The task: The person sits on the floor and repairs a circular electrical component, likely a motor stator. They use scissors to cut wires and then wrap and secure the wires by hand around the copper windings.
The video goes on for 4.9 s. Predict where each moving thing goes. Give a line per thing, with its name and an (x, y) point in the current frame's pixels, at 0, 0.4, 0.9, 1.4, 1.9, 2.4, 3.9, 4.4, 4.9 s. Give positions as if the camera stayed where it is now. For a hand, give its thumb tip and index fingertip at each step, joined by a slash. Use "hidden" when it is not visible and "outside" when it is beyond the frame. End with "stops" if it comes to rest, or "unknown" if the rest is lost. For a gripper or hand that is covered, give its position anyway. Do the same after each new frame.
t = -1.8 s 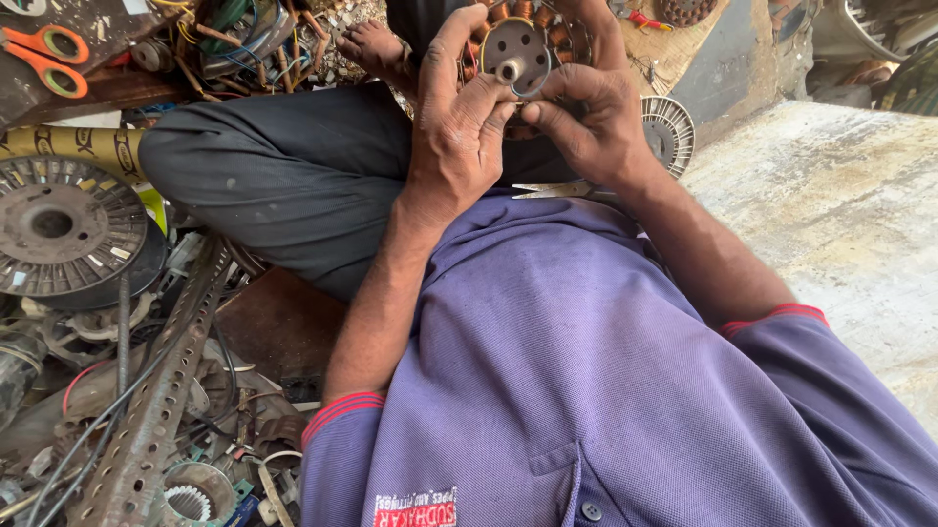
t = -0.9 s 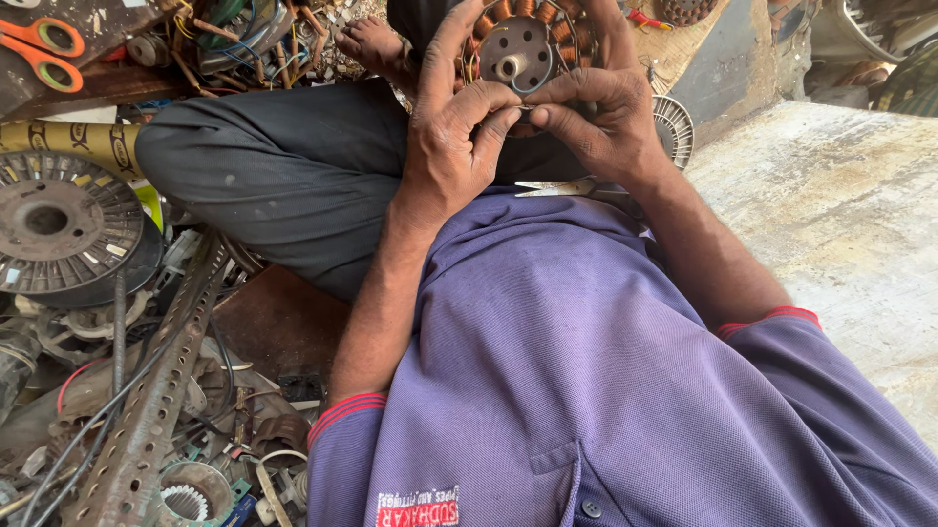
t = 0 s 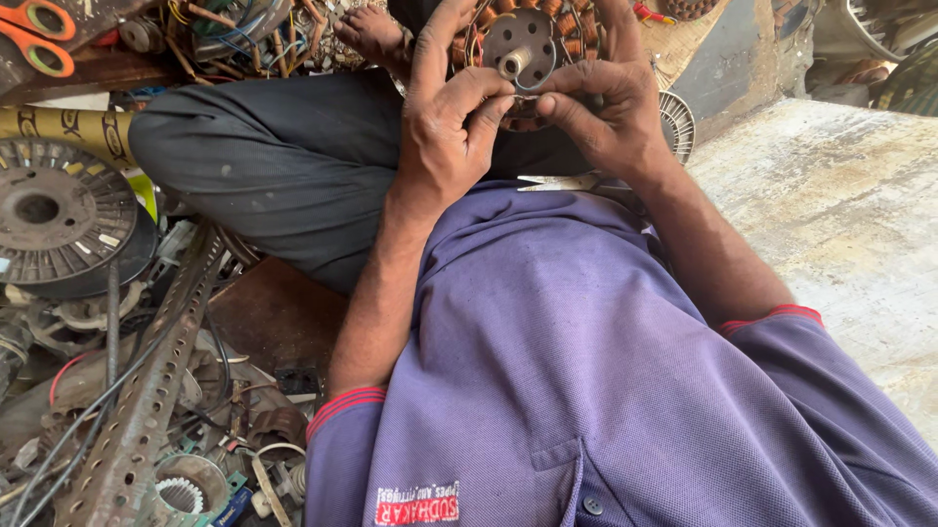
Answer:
left hand: (513, 94)/(505, 93) (517, 89)/(511, 86) (512, 90)/(507, 80) (537, 100)/(529, 88) (523, 107)/(510, 99) (531, 105)/(525, 93) (556, 100)/(550, 86) (562, 114)/(554, 98) (562, 116)/(550, 97)
right hand: (538, 107)/(543, 97) (525, 102)/(535, 101) (544, 108)/(545, 93) (544, 111)/(544, 96) (545, 112)/(544, 97) (550, 112)/(553, 97) (559, 112)/(562, 103) (569, 108)/(570, 108) (569, 106)/(569, 104)

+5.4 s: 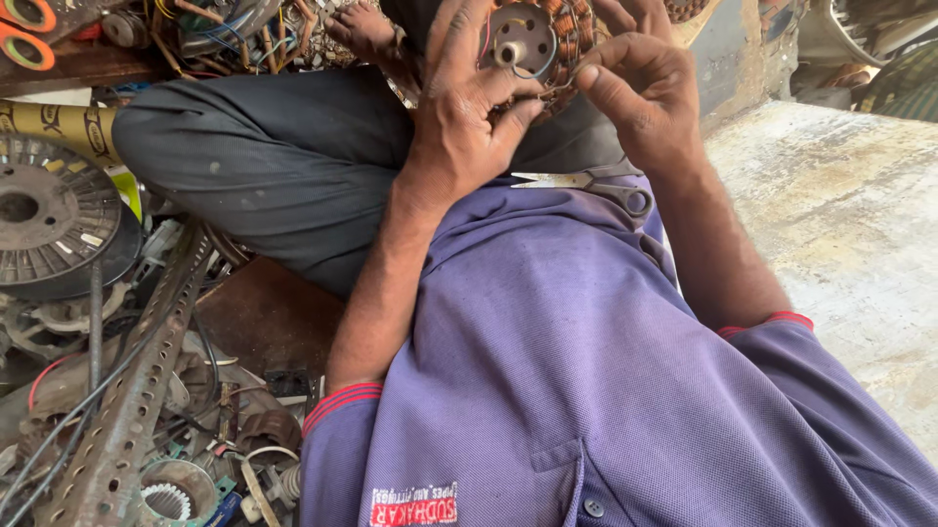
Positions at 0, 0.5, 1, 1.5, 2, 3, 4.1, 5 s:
round motor stator with copper windings: (523, 41) (529, 36) (529, 36) (530, 33) (525, 30) (526, 29) (529, 34) (542, 35)
left hand: (547, 105)/(536, 89) (560, 98)/(554, 87) (561, 104)/(556, 97) (568, 117)/(562, 106) (566, 116)/(559, 105) (561, 112)/(555, 104) (539, 121)/(528, 120) (523, 110)/(520, 103)
right hand: (584, 80)/(582, 78) (580, 92)/(586, 85) (579, 95)/(585, 81) (584, 100)/(589, 94) (586, 91)/(590, 90) (573, 101)/(581, 77) (562, 91)/(568, 88) (598, 76)/(598, 74)

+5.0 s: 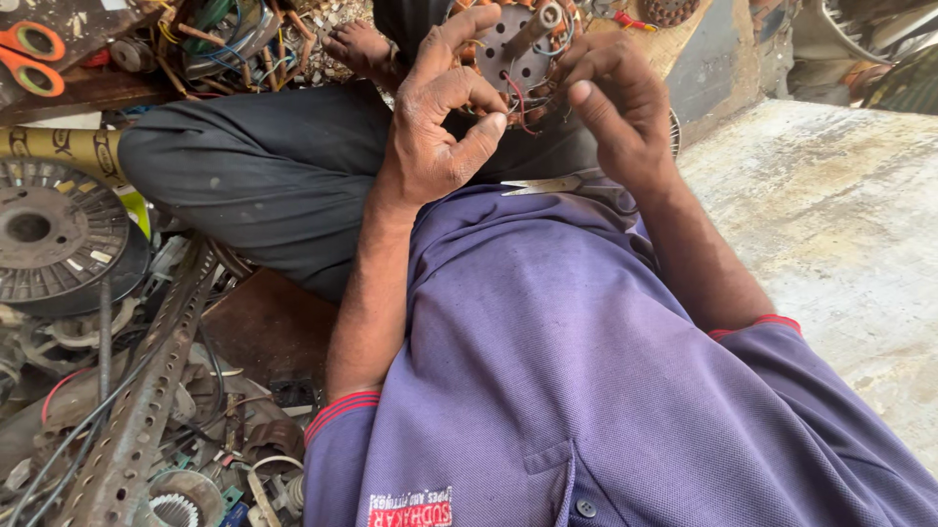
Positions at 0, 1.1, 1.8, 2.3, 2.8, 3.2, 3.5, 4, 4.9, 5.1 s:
left hand: (502, 123)/(499, 117) (499, 125)/(500, 115) (504, 126)/(502, 119) (501, 126)/(500, 116) (498, 123)/(496, 113) (495, 115)/(496, 104) (494, 115)/(494, 104) (477, 93)/(481, 90) (484, 91)/(493, 89) (505, 117)/(505, 109)
right hand: (573, 89)/(573, 87) (565, 80)/(571, 62) (566, 75)/(567, 68) (572, 67)/(573, 54) (552, 84)/(557, 68) (581, 47)/(579, 55) (584, 46)/(585, 47) (519, 112)/(517, 87) (520, 137)/(525, 128) (528, 132)/(527, 125)

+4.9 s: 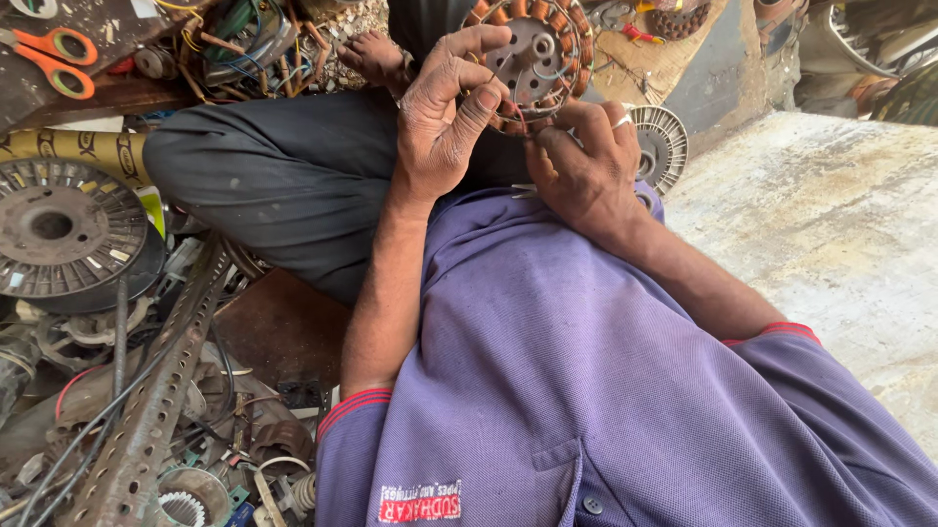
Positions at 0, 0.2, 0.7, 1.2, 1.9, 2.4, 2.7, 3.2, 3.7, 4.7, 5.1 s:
round motor stator with copper windings: (525, 59) (527, 58) (526, 57) (516, 62) (549, 55) (543, 59) (548, 44) (528, 48) (536, 52) (550, 47) (546, 49)
left hand: (497, 94)/(505, 92) (517, 120)/(517, 112) (547, 152)/(547, 129) (569, 149)/(561, 130) (560, 117)/(527, 39) (557, 92)/(553, 64) (557, 84)/(557, 51) (548, 77)/(545, 46) (514, 76)/(515, 41) (534, 97)/(556, 79) (548, 106)/(552, 83)
right hand: (531, 140)/(536, 131) (540, 135)/(538, 128) (558, 141)/(564, 130) (574, 122)/(556, 92) outside outside outside outside (573, 121)/(581, 77) (559, 119)/(560, 94) (560, 118)/(567, 106)

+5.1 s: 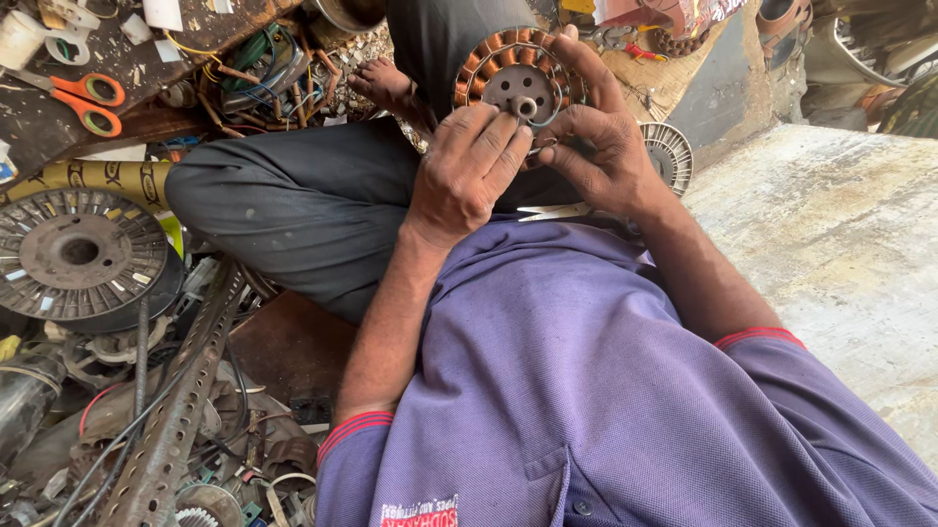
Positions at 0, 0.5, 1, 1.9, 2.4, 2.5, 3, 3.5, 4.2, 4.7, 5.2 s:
left hand: (523, 147)/(526, 126) (530, 154)/(530, 144) (530, 151)/(530, 138) (508, 168)/(510, 166) (524, 180)/(529, 170) (505, 149)/(515, 136) (506, 140)/(502, 139) (494, 198)/(496, 157) (529, 147)/(521, 135) (525, 142)/(519, 131) (520, 143)/(515, 144)
right hand: (537, 155)/(542, 145) (540, 157)/(545, 146) (539, 156)/(547, 141) (539, 157)/(547, 143) (544, 154)/(548, 143) (543, 152)/(549, 142) (539, 156)/(546, 147) (543, 153)/(549, 140) (538, 159)/(539, 137) (522, 154)/(524, 133) (524, 152)/(527, 133)

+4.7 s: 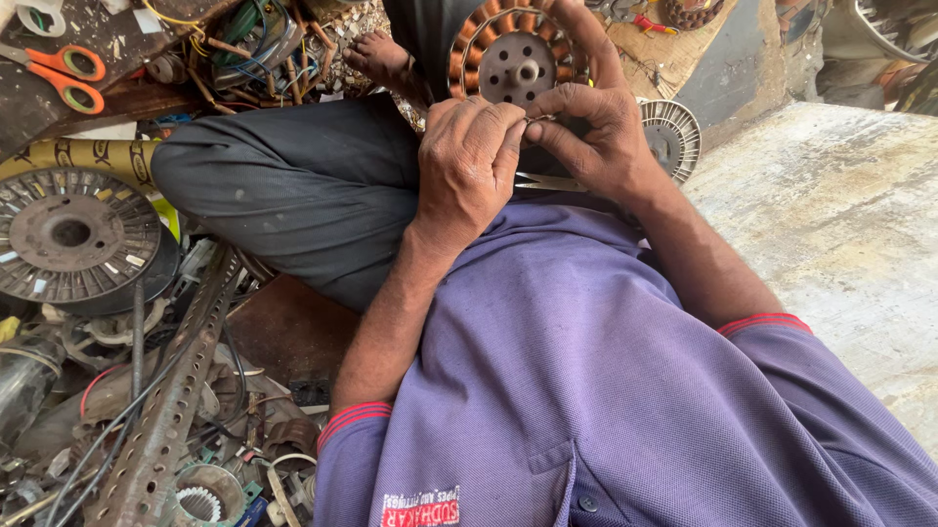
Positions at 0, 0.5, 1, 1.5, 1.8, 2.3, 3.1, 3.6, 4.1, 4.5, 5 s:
left hand: (527, 122)/(520, 111) (522, 123)/(516, 125) (521, 122)/(524, 104) (548, 125)/(535, 117) (541, 122)/(528, 118) (548, 110)/(545, 106) (535, 116)/(526, 113) (540, 116)/(525, 124) (523, 115)/(529, 105) (517, 111)/(511, 99) (518, 106)/(507, 102)
right hand: (524, 136)/(526, 113) (526, 133)/(530, 113) (530, 135)/(527, 109) (550, 128)/(548, 108) (550, 130)/(555, 113) (551, 128)/(556, 112) (548, 128)/(554, 118) (547, 130)/(556, 119) (539, 135)/(546, 108) (532, 124)/(536, 98) (517, 111)/(526, 92)

